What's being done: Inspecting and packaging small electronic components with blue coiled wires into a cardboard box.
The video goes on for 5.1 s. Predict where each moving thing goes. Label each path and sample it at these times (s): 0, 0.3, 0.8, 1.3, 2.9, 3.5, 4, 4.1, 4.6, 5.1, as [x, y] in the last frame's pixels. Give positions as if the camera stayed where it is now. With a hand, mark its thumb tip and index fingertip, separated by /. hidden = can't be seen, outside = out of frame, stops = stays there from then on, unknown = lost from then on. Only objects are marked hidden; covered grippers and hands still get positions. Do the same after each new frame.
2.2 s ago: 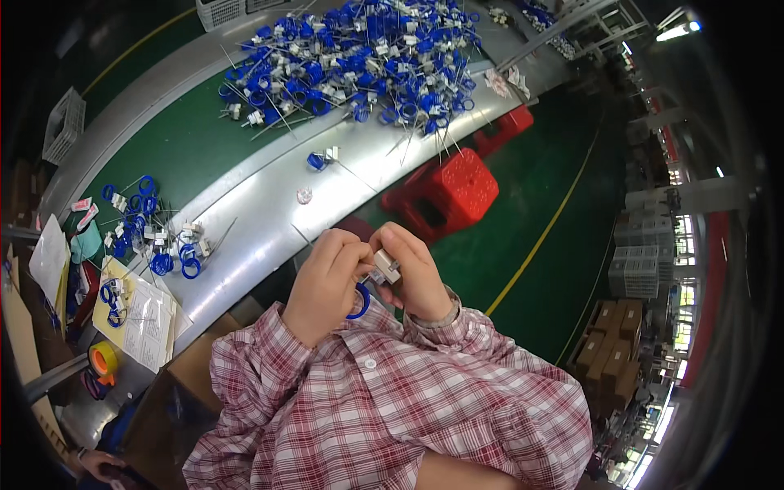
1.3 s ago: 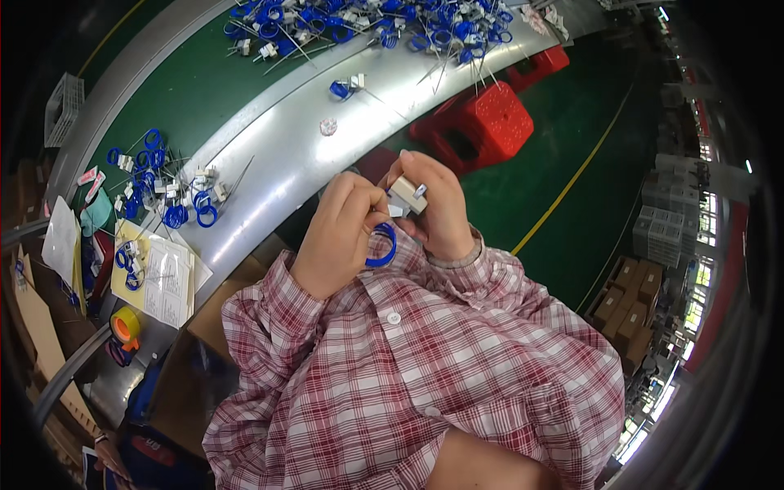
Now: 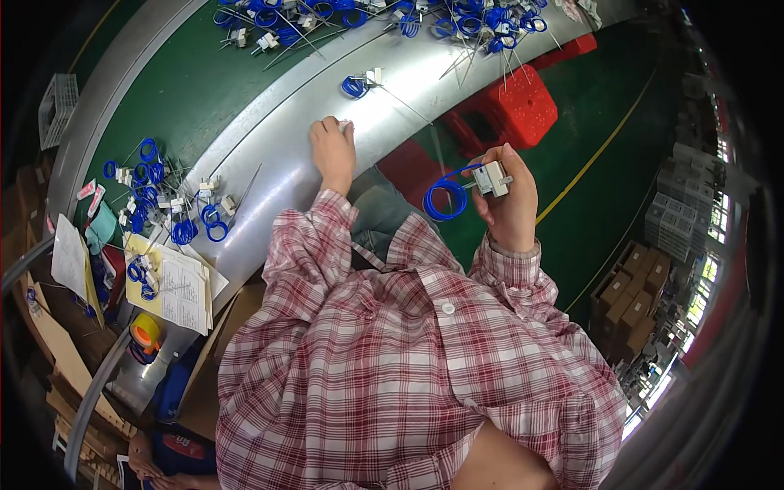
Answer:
white thermostat with blue coiled wire: [483, 183] [460, 172] [202, 161] [209, 101] hidden hidden hidden hidden hidden hidden
white thermostat with blue coiled wire: hidden hidden hidden hidden [246, 432] [302, 422] [304, 415] [304, 412] [300, 398] [394, 199]
left hand: [347, 126]/[337, 122] [333, 125]/[315, 123] [249, 410]/[247, 409] [350, 343]/[352, 337] [252, 452]/[233, 428] [295, 422]/[281, 430] [290, 414]/[282, 422] [290, 411]/[281, 418] [286, 396]/[277, 401] [265, 249]/[264, 235]
right hand: [511, 147]/[487, 161] [487, 133]/[462, 149] [204, 140]/[202, 142] [216, 117]/[214, 117] [228, 434]/[226, 399] [286, 406]/[277, 403] [290, 402]/[281, 402] [288, 398]/[281, 401] [282, 389]/[278, 383] [420, 169]/[392, 185]

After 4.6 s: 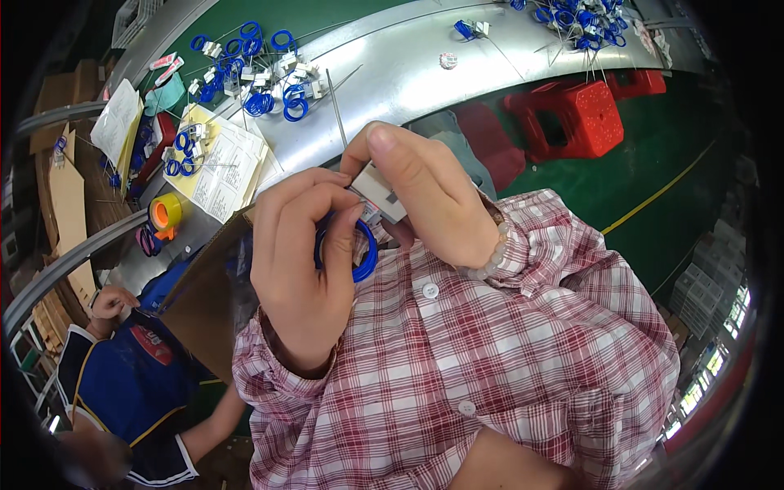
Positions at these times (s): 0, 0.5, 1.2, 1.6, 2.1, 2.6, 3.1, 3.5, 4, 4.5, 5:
white thermostat with blue coiled wire: [377, 198] [497, 101] [524, 117] [514, 106] [311, 72] [290, 58] hidden hidden hidden hidden hidden
white thermostat with blue coiled wire: hidden hidden hidden hidden hidden hidden [354, 278] [348, 283] [337, 297] [241, 289] [395, 181]
left hand: [349, 209]/[341, 196] [398, 51]/[394, 50] [444, 69]/[439, 66] [441, 60]/[421, 46] [237, 333]/[230, 332] [355, 291]/[351, 287] [354, 263]/[347, 266] [352, 267]/[348, 288] [342, 304]/[335, 315] [235, 338]/[219, 333] [298, 190]/[274, 144]
right hand: [388, 127]/[351, 179] [526, 81]/[498, 90] [547, 105]/[527, 108] [532, 91]/[514, 98] [309, 55]/[310, 59] [285, 47]/[289, 46] [281, 42]/[289, 35] [310, 16]/[316, 13] [349, 9]/[349, 12] [275, 211]/[258, 201] [449, 109]/[370, 125]

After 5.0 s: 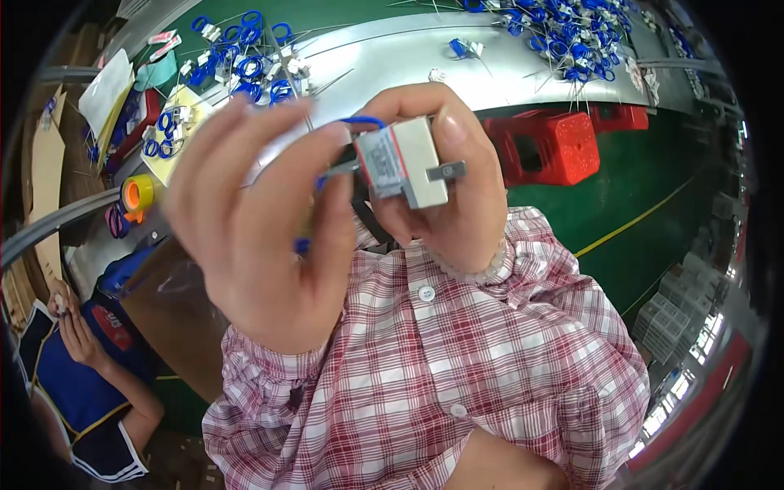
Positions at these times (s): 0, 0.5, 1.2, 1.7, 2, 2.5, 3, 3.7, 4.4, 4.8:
white thermostat with blue coiled wire: [392, 162] [392, 165] [352, 163] [392, 140] [441, 135] [604, 122] [575, 128] [510, 75] [287, 49] hidden
left hand: [287, 167]/[274, 111] [340, 180]/[349, 148] [323, 170]/[318, 158] [346, 148]/[350, 117] [406, 113]/[405, 99] [439, 60]/[432, 57] [428, 80]/[422, 77] [405, 94]/[400, 89] [301, 292]/[293, 289] [344, 295]/[338, 288]
right hand: [447, 105]/[367, 113] [450, 95]/[354, 136] [390, 106]/[331, 148] [415, 91]/[368, 116] [466, 92]/[407, 116] [628, 134]/[607, 114] [599, 137]/[579, 122] [543, 78]/[512, 73] [287, 34]/[284, 37] [334, 60]/[337, 37]

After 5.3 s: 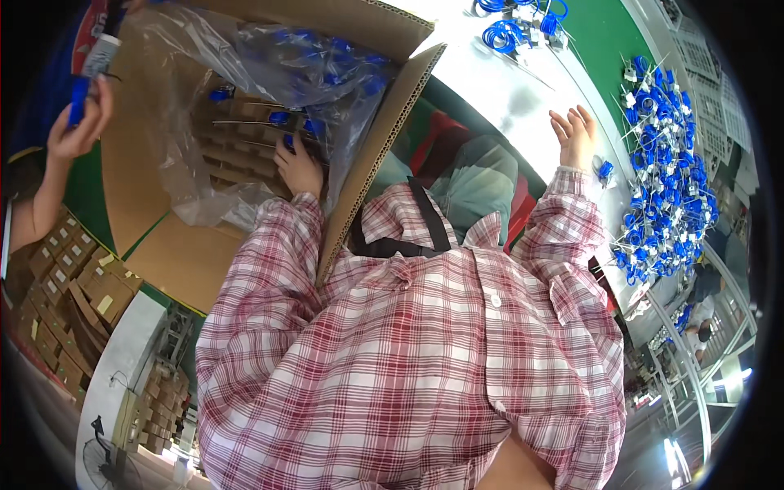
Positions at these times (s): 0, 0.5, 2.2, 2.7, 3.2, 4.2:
white thermostat with blue coiled wire: [292, 142] [262, 155] [615, 270] [617, 267] [622, 259] [623, 225]
left hand: [308, 152]/[297, 134] [252, 165]/[248, 152] [618, 272]/[652, 277] [620, 282]/[651, 278] [629, 278]/[647, 275] [626, 228]/[651, 230]
right hand: [574, 112]/[578, 106] [577, 123]/[575, 114] [662, 287]/[645, 255] [660, 284]/[644, 258] [656, 276]/[644, 253] [653, 244]/[647, 228]

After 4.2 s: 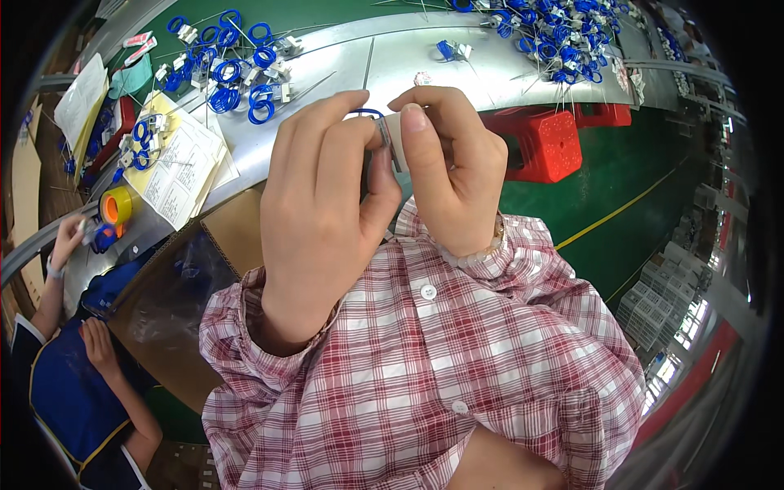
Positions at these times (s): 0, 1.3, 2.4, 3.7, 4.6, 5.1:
white thermostat with blue coiled wire: [390, 140] [344, 150] [430, 140] [502, 135] hidden hidden
left hand: [372, 153]/[369, 130] [330, 156]/[316, 147] [400, 130]/[404, 116] [401, 103]/[415, 79] [305, 295]/[290, 289] [303, 260]/[307, 261]
right hand: [414, 114]/[404, 106] [364, 124]/[364, 117] [456, 125]/[445, 127] [526, 128]/[512, 133] [334, 105]/[349, 78] [410, 116]/[414, 102]

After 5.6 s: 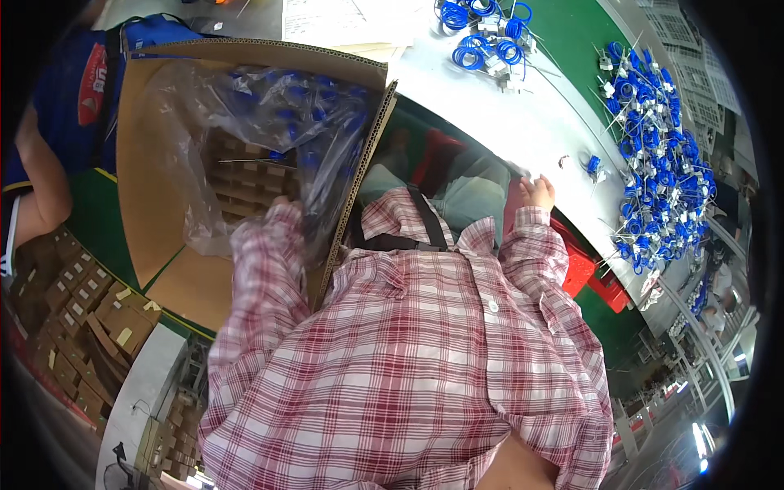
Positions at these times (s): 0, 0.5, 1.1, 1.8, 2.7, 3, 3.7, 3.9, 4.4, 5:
white thermostat with blue coiled wire: [311, 166] [323, 165] [621, 293] [625, 271] [630, 261] [621, 270] [630, 272] stops
left hand: [285, 211]/[280, 210] [278, 210]/[298, 183] [592, 290]/[622, 281] [600, 248]/[622, 245] [601, 237]/[616, 237] [623, 207]/[624, 199] [618, 258]/[630, 255] [616, 256]/[630, 252] [612, 246]/[627, 242] [609, 253]/[626, 249]
right hand: [536, 178]/[540, 174] [525, 158]/[478, 111] [634, 304]/[632, 262] [633, 280]/[640, 246] [634, 266]/[639, 236] [649, 298]/[636, 260] [630, 269]/[639, 256] [629, 264]/[639, 252] [627, 256]/[639, 245] [633, 269]/[636, 246]

